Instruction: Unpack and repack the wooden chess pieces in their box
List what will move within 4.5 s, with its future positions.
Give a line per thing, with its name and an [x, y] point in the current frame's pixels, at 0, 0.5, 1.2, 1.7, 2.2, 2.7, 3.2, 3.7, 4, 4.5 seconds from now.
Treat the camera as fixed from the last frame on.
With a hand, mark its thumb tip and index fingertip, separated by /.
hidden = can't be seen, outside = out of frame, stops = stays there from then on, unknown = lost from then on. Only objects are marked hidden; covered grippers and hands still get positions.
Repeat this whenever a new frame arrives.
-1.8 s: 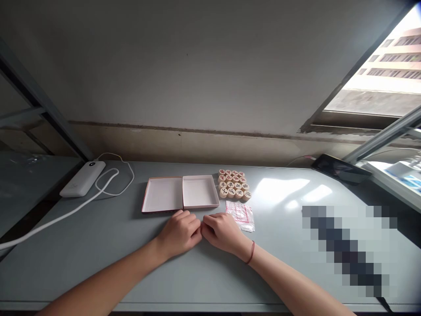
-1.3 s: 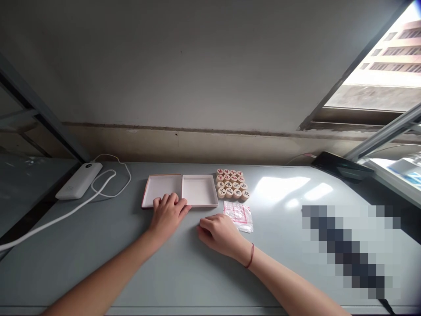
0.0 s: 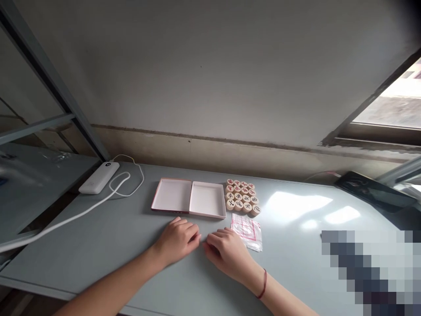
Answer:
white box base: [207, 199] [207, 199] [208, 201] [202, 227] [204, 230] [210, 235] [209, 235] [215, 240] stops
red-edged box lid: [172, 196] [172, 196] [172, 196] [172, 196] [170, 190] [171, 192] [167, 187] stops
folded red-lined chessboard sheet: [247, 231] [247, 231] [239, 222] [202, 224] [200, 230] [211, 239] stops
round wooden chess piece stack: [230, 182] [230, 182] [230, 182] [230, 182] [230, 182] [229, 181] [228, 180] [213, 219] [212, 218] [204, 216]
left hand: [196, 233]/[193, 239] [195, 233]/[192, 242] [184, 211]/[191, 215] [187, 249]/[187, 252] [188, 210]/[192, 202] [194, 212]/[193, 214] [192, 210]/[188, 208] [190, 214]/[202, 209] [201, 214]/[208, 209] [200, 223]/[210, 208]
right hand: [210, 242]/[215, 254] [219, 247]/[222, 248] [247, 231]/[249, 236] [206, 236]/[205, 235] [205, 238]/[199, 236] [223, 194]/[221, 189] [229, 182]/[227, 183] [208, 223]/[203, 214] [209, 223]/[204, 216] [212, 224]/[202, 219]

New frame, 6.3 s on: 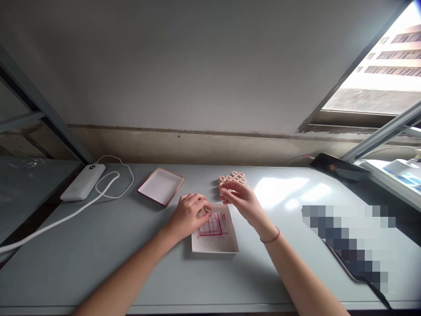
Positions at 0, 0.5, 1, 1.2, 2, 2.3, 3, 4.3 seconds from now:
round wooden chess piece stack: [235, 174] [235, 174] [235, 174] [237, 171] [211, 194] [208, 210] [214, 212] hidden
round wooden chess piece stack: [241, 175] [241, 175] [241, 175] [241, 175] [241, 175] [241, 175] [241, 175] [225, 184]
left hand: [208, 212]/[209, 211] [197, 215]/[206, 201] [203, 216]/[210, 204] [206, 214]/[211, 205] [211, 209]/[212, 193] [211, 212]/[213, 210] [205, 215]/[213, 202] [220, 205]/[222, 186]
right hand: [222, 190]/[221, 189] [212, 215]/[210, 214] [213, 204]/[217, 205] [232, 172]/[232, 171] [207, 200]/[207, 194] [222, 192]/[221, 190] [222, 212]/[218, 212] [225, 187]/[224, 186]

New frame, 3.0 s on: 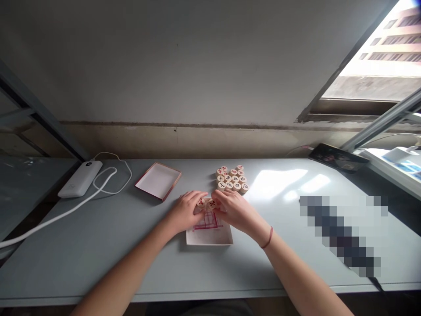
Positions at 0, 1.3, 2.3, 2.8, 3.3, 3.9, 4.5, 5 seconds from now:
round wooden chess piece stack: [240, 168] [221, 177] [217, 203] stops
round wooden chess piece stack: [220, 172] [220, 172] [220, 172] [219, 171] [218, 171] [207, 190] [198, 215] [199, 220]
left hand: [203, 208]/[210, 196] [216, 198]/[218, 179] [200, 208]/[201, 199] [197, 209]/[199, 200] [203, 209]/[198, 200] [204, 203]/[208, 195] [195, 221]/[197, 224] [190, 203]/[196, 200]
right hand: [219, 205]/[215, 205] [221, 180]/[220, 179] [223, 207]/[218, 207] [220, 187]/[219, 184] [219, 175]/[217, 177] [208, 195]/[209, 191] [211, 202]/[208, 199] [203, 214]/[197, 209]

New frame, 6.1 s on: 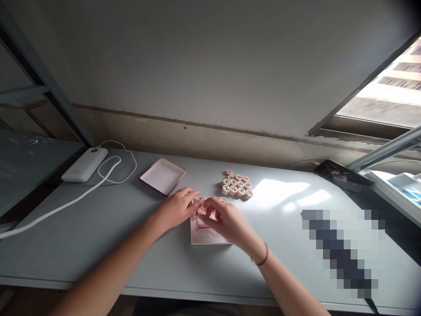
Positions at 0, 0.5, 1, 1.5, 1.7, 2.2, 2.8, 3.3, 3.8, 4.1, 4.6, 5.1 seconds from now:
round wooden chess piece stack: [229, 173] [228, 172] [231, 173] [209, 185] [207, 194] [205, 209] hidden hidden hidden hidden hidden [205, 213]
left hand: [199, 201]/[201, 195] [208, 219]/[205, 198] [208, 219]/[206, 198] [206, 203]/[206, 184] [209, 207]/[213, 193] [204, 218]/[204, 215] [216, 222]/[211, 214] [209, 218]/[210, 216] [202, 220]/[211, 217] [209, 216]/[214, 214] [209, 217]/[208, 222] [201, 216]/[208, 196]
right hand: [203, 216]/[203, 212] [227, 173]/[228, 172] [229, 179]/[229, 176] [208, 185]/[207, 179] [204, 201]/[205, 194] [216, 209]/[212, 204] [221, 217]/[218, 216] [220, 214]/[221, 216] [222, 211]/[223, 214] [223, 211]/[226, 214] [223, 210]/[224, 213] [213, 218]/[212, 214]

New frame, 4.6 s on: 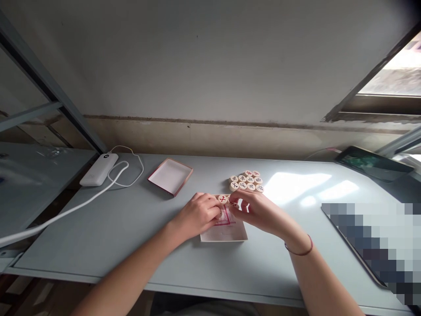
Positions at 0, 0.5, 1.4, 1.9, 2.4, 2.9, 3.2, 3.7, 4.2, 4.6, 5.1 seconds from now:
round wooden chess piece stack: [249, 173] [249, 173] [248, 172] [222, 185] [220, 212] [225, 210] [223, 209] [221, 204] stops
round wooden chess piece stack: [256, 174] [256, 174] [256, 174] [256, 174] [256, 174] [256, 174] [256, 174] [257, 172] [246, 170] [230, 193] [230, 202]
left hand: [218, 215]/[217, 220] [210, 213]/[216, 194] [217, 214]/[223, 199] [223, 201]/[223, 183] [224, 212]/[225, 213] [226, 220]/[225, 199] [226, 220]/[226, 198] [221, 213]/[223, 196] [227, 215]/[224, 182] [229, 200]/[234, 195] [230, 210]/[228, 204]
right hand: [231, 207]/[233, 210] [221, 216]/[220, 212] [244, 174]/[245, 173] [223, 191]/[222, 186] [235, 197]/[232, 191] [229, 214]/[228, 216] [227, 211]/[227, 216] [253, 171]/[256, 174] [242, 171]/[242, 170] [239, 187]/[237, 186] [238, 205]/[235, 202]

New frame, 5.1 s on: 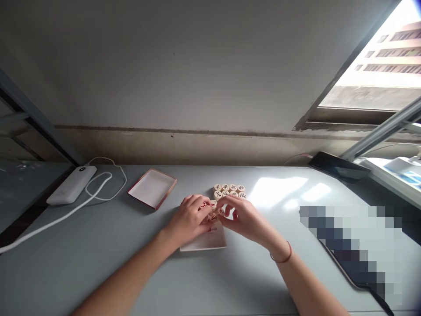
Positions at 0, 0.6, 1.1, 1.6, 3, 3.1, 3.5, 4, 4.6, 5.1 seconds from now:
round wooden chess piece stack: [218, 187] [218, 187] [214, 185] [200, 206] [186, 229] stops
round wooden chess piece stack: [226, 187] [226, 187] [226, 187] [226, 187] [226, 187] [226, 187] [225, 186] [200, 198] [197, 227] [195, 226]
left hand: [213, 223]/[212, 215] [207, 224]/[208, 202] [206, 212]/[204, 191] [190, 221]/[195, 215] [186, 259]/[197, 207] [186, 256]/[197, 206] [186, 256]/[196, 206] [201, 218]/[203, 193] [192, 232]/[193, 233] [194, 235]/[197, 212]
right hand: [220, 216]/[217, 213] [217, 201]/[216, 199] [212, 186]/[211, 185] [202, 207]/[203, 203] [195, 226]/[192, 224] [208, 201]/[206, 200] [221, 189]/[223, 187] [200, 203]/[201, 197] [207, 205]/[206, 204] [196, 231]/[196, 234]

